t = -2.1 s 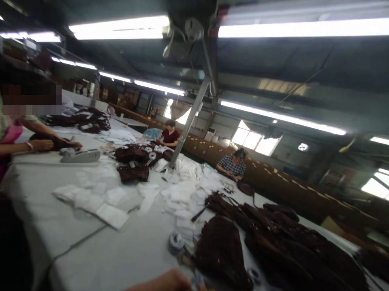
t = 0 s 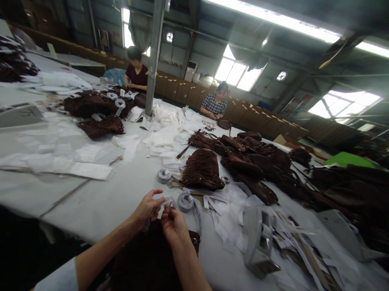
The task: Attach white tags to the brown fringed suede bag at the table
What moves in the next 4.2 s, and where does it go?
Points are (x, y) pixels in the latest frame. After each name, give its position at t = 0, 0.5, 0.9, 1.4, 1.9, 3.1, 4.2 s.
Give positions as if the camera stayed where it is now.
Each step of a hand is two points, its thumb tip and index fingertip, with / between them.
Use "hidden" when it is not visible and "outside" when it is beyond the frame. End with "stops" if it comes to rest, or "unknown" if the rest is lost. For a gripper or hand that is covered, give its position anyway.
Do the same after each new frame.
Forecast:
brown fringed suede bag: (152, 260) (150, 266) (149, 266) (149, 260) (152, 252) (143, 249) (150, 256)
coiled strap wrapped in white paper: (167, 205) (171, 209) (170, 205) (167, 201) (170, 203) (163, 210) (160, 215)
left hand: (166, 196)/(164, 194) (171, 210)/(172, 209) (168, 204)/(166, 206) (166, 198)/(164, 202) (168, 202)/(167, 208) (164, 204)/(158, 218) (159, 207)/(162, 224)

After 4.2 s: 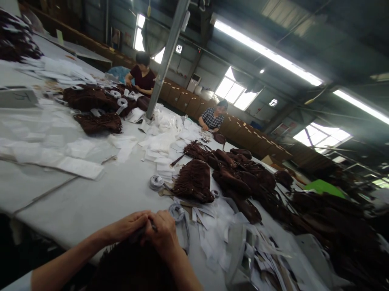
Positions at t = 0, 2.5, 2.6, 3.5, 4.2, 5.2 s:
brown fringed suede bag: (135, 267) hidden (158, 247) (136, 268) (139, 268) (139, 274)
coiled strap wrapped in white paper: (150, 223) hidden (152, 216) (148, 212) (150, 214) (155, 221)
brown cardboard strip: hidden hidden (210, 210) hidden (157, 226) hidden
right hand: (149, 219)/(146, 220) (213, 210)/(208, 206) (218, 212)/(213, 210) unknown

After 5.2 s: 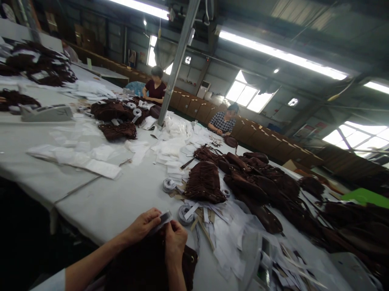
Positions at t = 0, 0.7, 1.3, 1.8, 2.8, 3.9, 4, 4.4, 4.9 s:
brown fringed suede bag: (149, 265) (147, 263) (149, 264) (152, 268) (147, 284) (144, 277) (143, 275) (140, 273) (136, 267)
coiled strap wrapped in white paper: (165, 218) (164, 220) (172, 224) (176, 227) (174, 235) (173, 230) (171, 228) (164, 226) (162, 224)
brown cardboard strip: hidden (163, 244) (166, 231) (171, 220) (174, 228) (162, 252) (161, 249) (159, 240) (158, 239)
left hand: (162, 217)/(164, 224) (162, 219)/(157, 228) (171, 224)/(163, 230) (173, 228)/(165, 231) (174, 235)/(173, 227) (168, 231)/(163, 234) (168, 233)/(162, 236) (162, 224)/(155, 228) (160, 222)/(156, 227)
right hand: (167, 218)/(162, 220) (165, 223)/(163, 224) (171, 230)/(168, 232) (177, 231)/(171, 238) (179, 238)/(173, 238) (172, 233)/(176, 221) (169, 230)/(170, 222) (175, 246)/(168, 232) (173, 239)/(159, 229)

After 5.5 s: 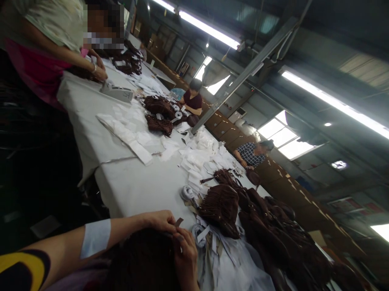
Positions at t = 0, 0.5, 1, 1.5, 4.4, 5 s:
brown fringed suede bag: (146, 263) (147, 255) (150, 254) (154, 258) hidden hidden
right hand: (177, 238)/(172, 234) (176, 228)/(177, 227) (177, 224)/(177, 227) (185, 225)/(182, 221) unknown

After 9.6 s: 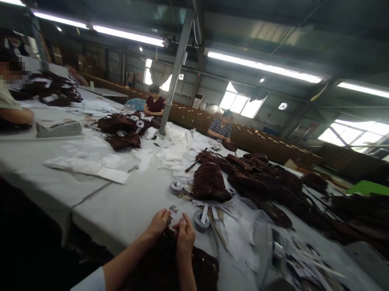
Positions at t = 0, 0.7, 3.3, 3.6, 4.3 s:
brown fringed suede bag: (167, 265) (171, 249) (171, 253) (164, 253) (157, 243)
coiled strap wrapped in white paper: (173, 211) (175, 213) (169, 209) (169, 210) (167, 205)
left hand: (172, 210)/(170, 218) (173, 212)/(170, 219) (167, 208)/(166, 216) (167, 208)/(166, 216) (163, 204)/(167, 210)

